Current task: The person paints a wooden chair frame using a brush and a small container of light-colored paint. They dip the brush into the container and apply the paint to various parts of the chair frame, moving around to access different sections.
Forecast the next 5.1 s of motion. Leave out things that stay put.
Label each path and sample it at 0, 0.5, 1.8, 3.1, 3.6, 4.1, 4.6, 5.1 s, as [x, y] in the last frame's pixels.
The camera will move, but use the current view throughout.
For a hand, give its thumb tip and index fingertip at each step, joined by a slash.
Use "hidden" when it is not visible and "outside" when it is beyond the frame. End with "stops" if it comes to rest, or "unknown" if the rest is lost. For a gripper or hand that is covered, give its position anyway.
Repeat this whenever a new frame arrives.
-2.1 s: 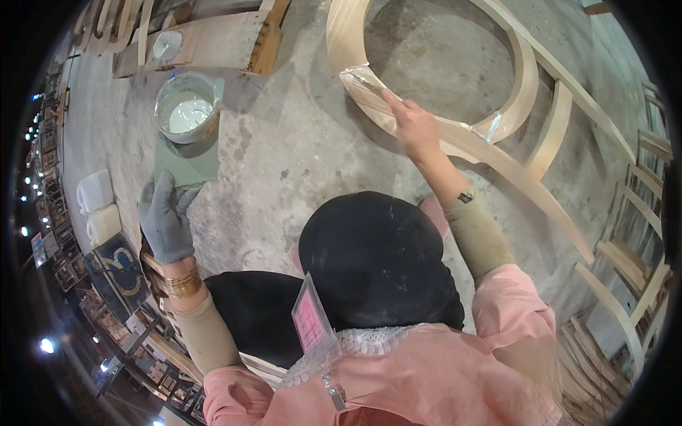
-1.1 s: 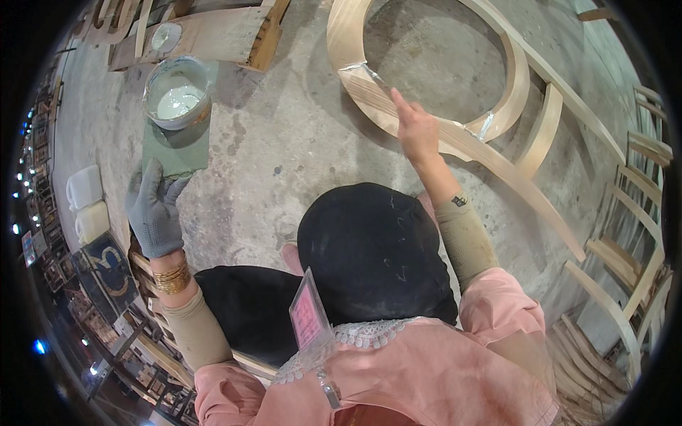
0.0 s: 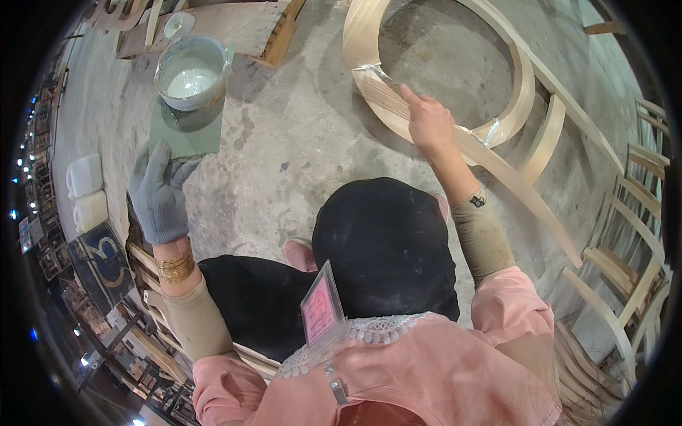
small paint cup on green base: [191, 87] [188, 86] [213, 82] [254, 7] hidden hidden hidden hidden
thin flat brush: [394, 86] [383, 85] [392, 91] [333, 17] hidden hidden hidden hidden
left hand: [172, 163]/[168, 142] [171, 158]/[167, 138] [195, 139]/[187, 125] [183, 53]/[191, 38] unknown
right hand: [418, 110]/[402, 89] [412, 110]/[396, 89] [396, 109]/[390, 98] [400, 41]/[370, 30] unknown

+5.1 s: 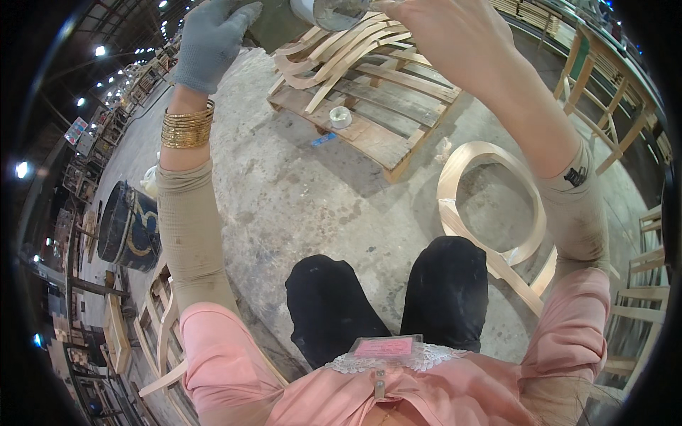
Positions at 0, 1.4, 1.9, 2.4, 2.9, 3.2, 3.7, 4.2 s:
small paint cup on green base: [318, 11] [323, 11] [343, 9] [361, 10] [357, 14] [347, 31] [368, 114] [385, 156]
thin flat brush: [373, 7] hidden [411, 10] [418, 20] [410, 41] [399, 48] [403, 118] [409, 152]
left hand: [254, 9]/outside [261, 3]/outside outside outside [276, 5]/outside [290, 42]/[294, 38] [331, 127]/[337, 125] [356, 166]/[362, 166]
right hand: [429, 26]/[416, 16] [442, 21]/[411, 7] [447, 24]/[421, 8] [451, 30]/[433, 16] [432, 57]/[413, 43] [421, 70]/[411, 52] [424, 133]/[417, 118] [428, 167]/[419, 150]

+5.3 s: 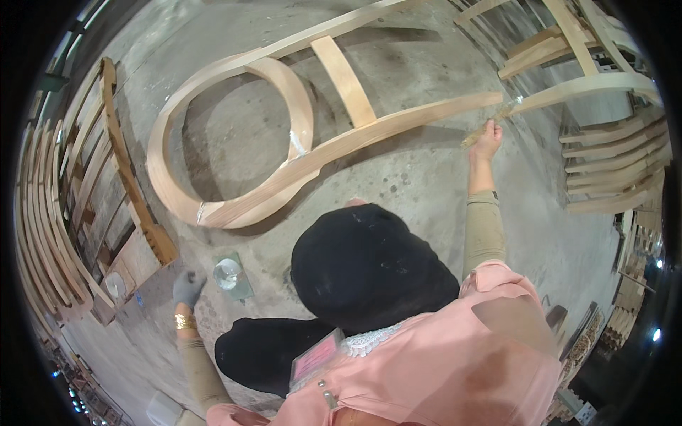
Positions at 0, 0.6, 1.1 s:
thin flat brush: [490, 124] [524, 111] hidden
wooden chair frame with round back: [300, 147] [303, 142] [212, 177]
left hand: [205, 278]/[194, 273] [422, 136]/[424, 103] [417, 50]/outside
right hand: [491, 120]/[488, 120] [539, 105]/[530, 93] unknown

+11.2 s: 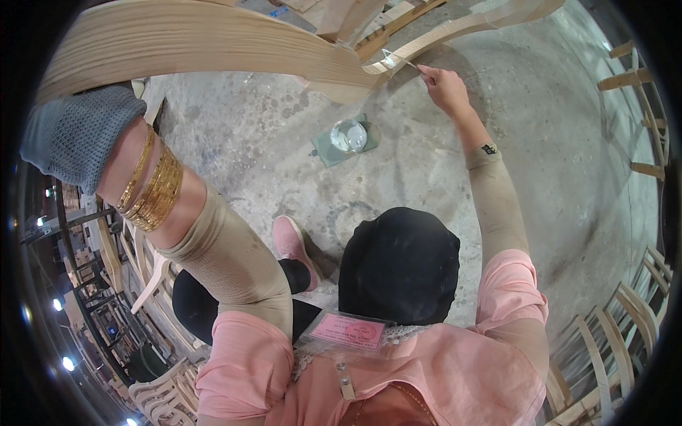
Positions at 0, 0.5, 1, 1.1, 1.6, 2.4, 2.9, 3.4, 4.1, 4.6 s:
thin flat brush: [407, 63] [409, 71] [429, 72] [426, 71] [409, 66] hidden hidden hidden hidden hidden
wooden chair frame with round back: hidden hidden [351, 34] [330, 30] [347, 29] outside outside hidden hidden hidden
right hand: [430, 79]/[420, 68] [426, 81]/[416, 84] [436, 84]/[426, 70] [425, 84]/[417, 70] [427, 85]/[418, 70] unknown

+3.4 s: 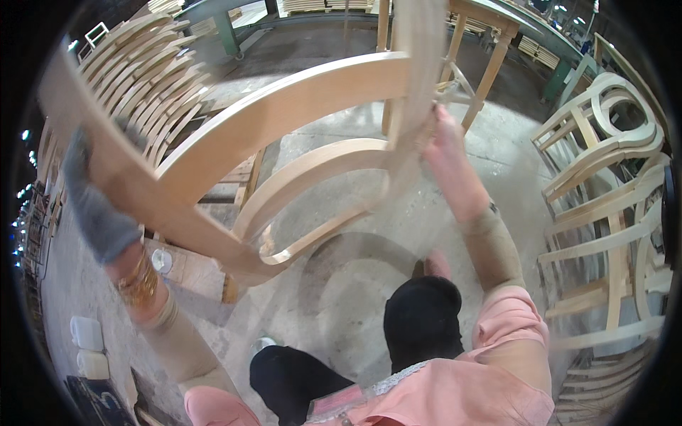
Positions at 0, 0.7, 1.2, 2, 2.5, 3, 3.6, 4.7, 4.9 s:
small paint cup on green base: [263, 346] [263, 346] [263, 346] [263, 346] [254, 347] [261, 261] [333, 158] [475, 95] [476, 98]
thin flat brush: [442, 98] [521, 111] [524, 106] [288, 254] [261, 344] [278, 255] [388, 172] [521, 130] [510, 134]
wooden chair frame with round back: [309, 167] [437, 98] [446, 100] [473, 105] stops
left hand: [83, 144]/[103, 118] [396, 33]/[385, 40] [380, 91]/[366, 82] [236, 381]/[230, 379] [257, 366]/[260, 364] [243, 275]/[243, 270] [296, 158]/[294, 145] [494, 73]/[497, 66] [494, 77]/[496, 71]
right hand: [438, 104]/[424, 99] [524, 103]/[517, 98] [531, 97]/[522, 90] [305, 237]/[297, 237] [272, 340]/[273, 340] [297, 255]/[288, 249] [423, 183]/[413, 178] [534, 137]/[525, 123] [525, 145]/[513, 130]

